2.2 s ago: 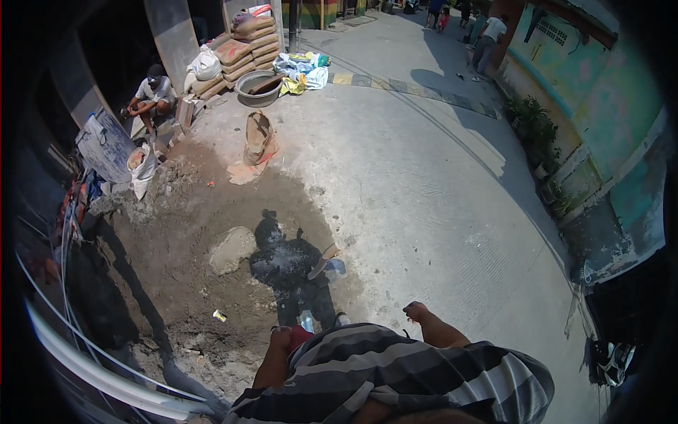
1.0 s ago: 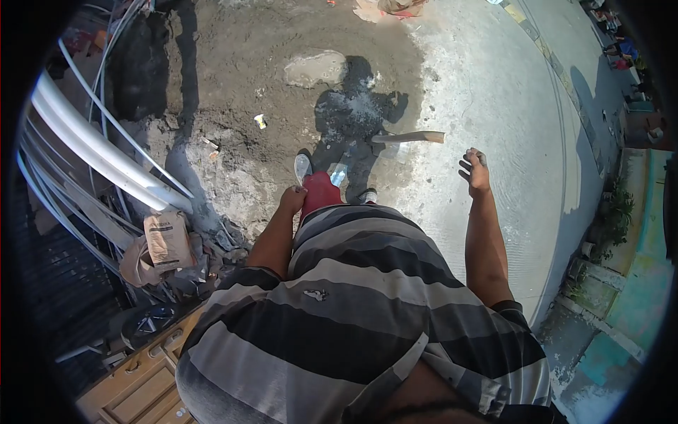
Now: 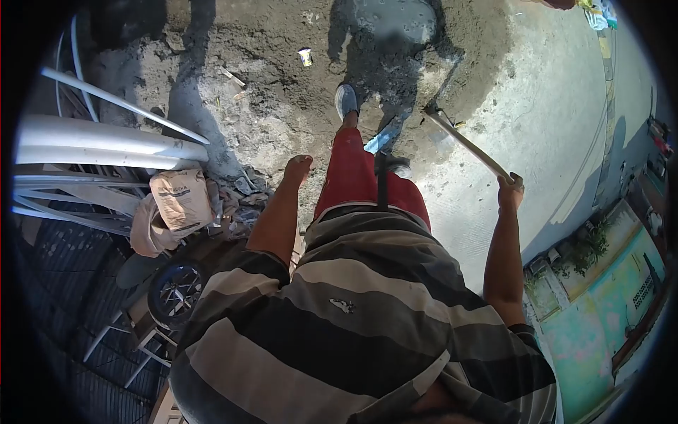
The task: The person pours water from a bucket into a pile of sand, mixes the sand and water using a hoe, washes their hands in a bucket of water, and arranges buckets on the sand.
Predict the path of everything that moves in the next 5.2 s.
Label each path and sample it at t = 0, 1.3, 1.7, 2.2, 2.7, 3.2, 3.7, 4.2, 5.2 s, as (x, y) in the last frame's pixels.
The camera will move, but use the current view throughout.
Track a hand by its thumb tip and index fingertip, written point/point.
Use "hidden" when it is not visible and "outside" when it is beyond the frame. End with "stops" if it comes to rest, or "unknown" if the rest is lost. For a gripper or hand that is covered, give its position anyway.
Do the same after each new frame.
hoe with a long wooden handle: (468, 145) (471, 152) (473, 157) (474, 157) (457, 154) (474, 94) (422, 24) (424, 42) (415, 36)
left hand: (312, 158)/(314, 163) (361, 144)/(356, 133) (380, 142)/(376, 137) (477, 172)/(477, 185) (473, 182)/(469, 183) (417, 135)/(407, 122) (417, 103)/(410, 107) (413, 123)/(406, 124) (427, 126)/(421, 129)
right hand: (500, 178)/(512, 176) (514, 197)/(519, 202) (513, 200)/(518, 205) (505, 208)/(508, 206) (480, 159)/(468, 160) (477, 77)/(476, 76) (418, 19)/(420, 21) (415, 41)/(417, 41) (408, 38)/(411, 38)

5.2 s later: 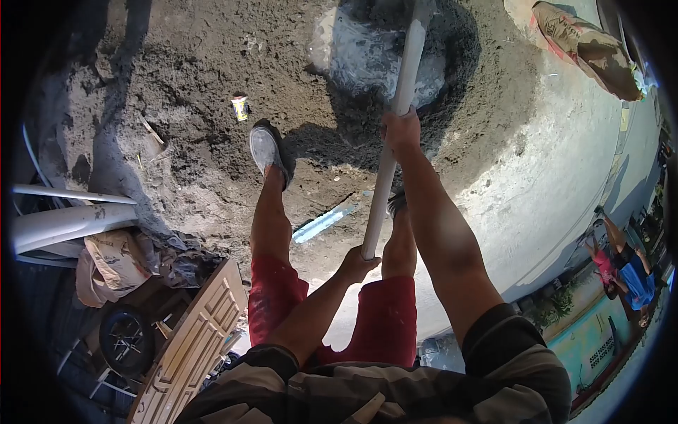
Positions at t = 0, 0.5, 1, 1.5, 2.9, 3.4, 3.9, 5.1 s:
hoe with a long wooden handle: (404, 95) (461, 109) (423, 103) (478, 105) (399, 133) (470, 108) (417, 134) (453, 81)
left hand: (380, 260)/(372, 261) (386, 252)/(378, 245) (362, 253)/(355, 245) (369, 233)/(362, 219) (250, 210)/(257, 219) (332, 219)/(329, 205) (266, 241)/(277, 246) (392, 175)/(382, 162)
right hand: (387, 117)/(394, 113) (435, 111)/(442, 108) (402, 120)/(407, 120) (475, 91)/(476, 92) (382, 128)/(382, 130) (467, 99)/(464, 101) (394, 127)/(397, 127) (452, 65)/(452, 69)

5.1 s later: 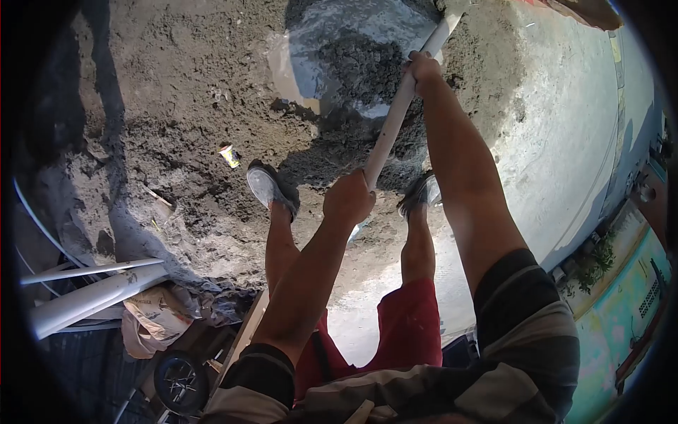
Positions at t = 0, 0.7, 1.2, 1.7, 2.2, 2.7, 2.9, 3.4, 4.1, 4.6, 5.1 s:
hoe with a long wooden handle: (413, 74) (444, 85) (412, 150) (357, 53) (385, 116) (317, 54) (347, 96) (290, 73) (420, 95) (406, 163) (414, 128)
left hand: (374, 194)/(362, 183) (379, 179)/(372, 165) (337, 267)/(330, 258) (366, 194)/(348, 186) (369, 266)/(359, 263) (394, 206)/(377, 203) (407, 252)/(391, 248) (424, 196)/(407, 190) (434, 243)/(418, 236) (372, 286)/(364, 281) (337, 198)/(337, 187)
right hand: (411, 54)/(414, 58) (447, 64)/(444, 67) (393, 144)/(401, 141) (348, 42)/(355, 43) (357, 136)/(372, 123) (313, 70)/(334, 57) (336, 125)/(352, 108) (296, 94)/(309, 72) (404, 99)/(413, 91) (387, 179)/(395, 170) (429, 98)/(428, 101)

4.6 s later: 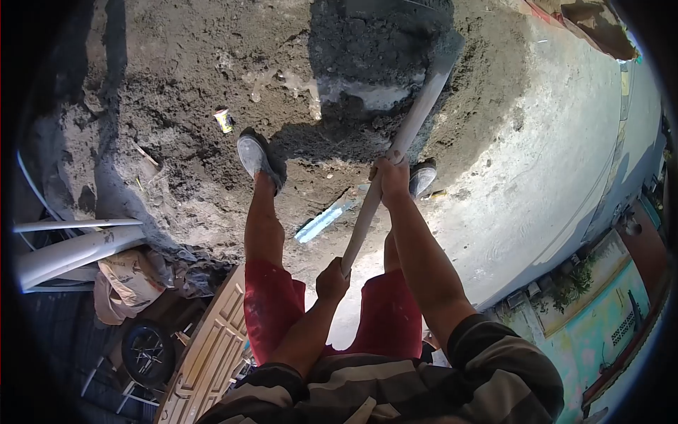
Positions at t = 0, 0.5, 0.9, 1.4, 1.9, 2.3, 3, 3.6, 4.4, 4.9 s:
hoe with a long wooden handle: (400, 146) (414, 112) (366, 163) (408, 137) (306, 159) (378, 238) (403, 166) (299, 101) (266, 95) (340, 126)
left hand: (350, 268)/(342, 262) (328, 167)/(329, 156) (244, 262)/(241, 248) (323, 162)/(325, 156) (162, 206)/(167, 193) (253, 245)/(255, 232) (327, 142)/(330, 132) (129, 37)/(142, 20) (106, 20)/(118, 7) (136, 188)/(144, 168)
right hand: (380, 158)/(389, 151) (432, 88)/(430, 91) (348, 160)/(350, 159) (430, 123)/(428, 125) (316, 146)/(317, 146) (406, 216)/(403, 217) (411, 155)/(403, 154) (304, 79)/(302, 84) (263, 69)/(261, 72) (332, 114)/(337, 120)

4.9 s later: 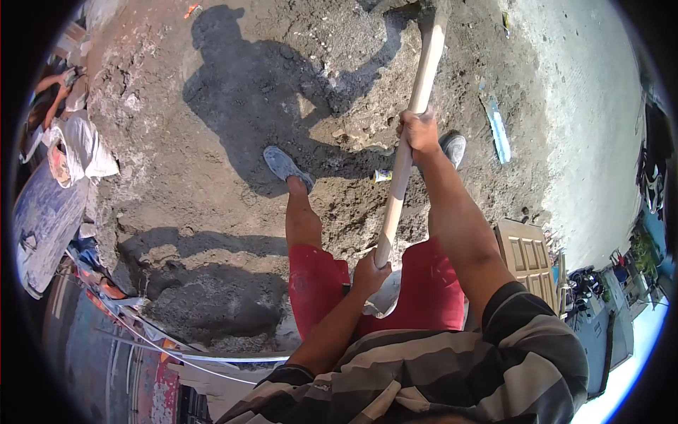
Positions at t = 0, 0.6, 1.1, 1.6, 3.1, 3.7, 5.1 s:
hoe with a long wooden handle: (417, 106) (396, 72) (388, 14) (413, 5) (400, 66) (363, 55) (444, 81)
left hand: (390, 263)/(382, 251) (406, 240)/(402, 237) (414, 202)/(404, 194) (430, 199)/(422, 189) (409, 209)/(395, 200) (396, 190)/(383, 184) (397, 193)/(389, 176)
right hand: (406, 111)/(412, 108) (383, 81)/(388, 82) (375, 25)/(383, 26) (398, 20)/(407, 18) (391, 64)/(394, 69) (355, 53)/(362, 54) (446, 60)/(448, 64)

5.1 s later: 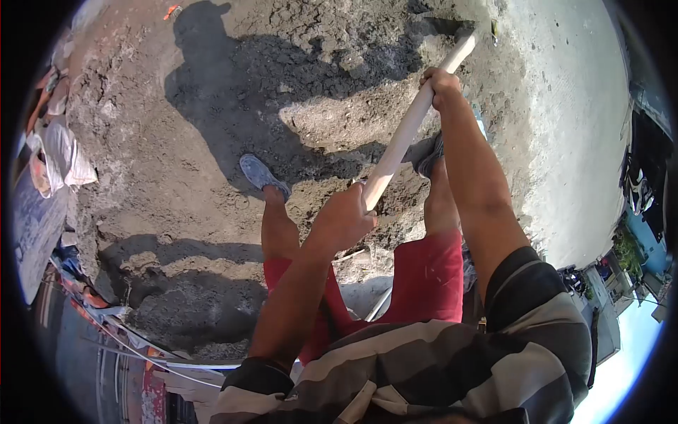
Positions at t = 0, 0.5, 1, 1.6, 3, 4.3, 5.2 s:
hoe with a long wooden handle: (427, 95) (460, 83) (385, 140) (386, 127) (402, 76) (380, 52) (325, 77)
left hand: (373, 215)/(364, 197) (368, 260)/(365, 240) (306, 310)/(301, 295) (391, 294)/(386, 283) (394, 267)/(388, 255) (381, 230)/(370, 221) (380, 228)/(367, 219)
right hand: (430, 70)/(432, 75) (452, 59)/(460, 65) (363, 140)/(378, 129) (366, 143)/(382, 131) (374, 88)/(390, 73) (367, 48)/(367, 44) (315, 80)/(326, 73)

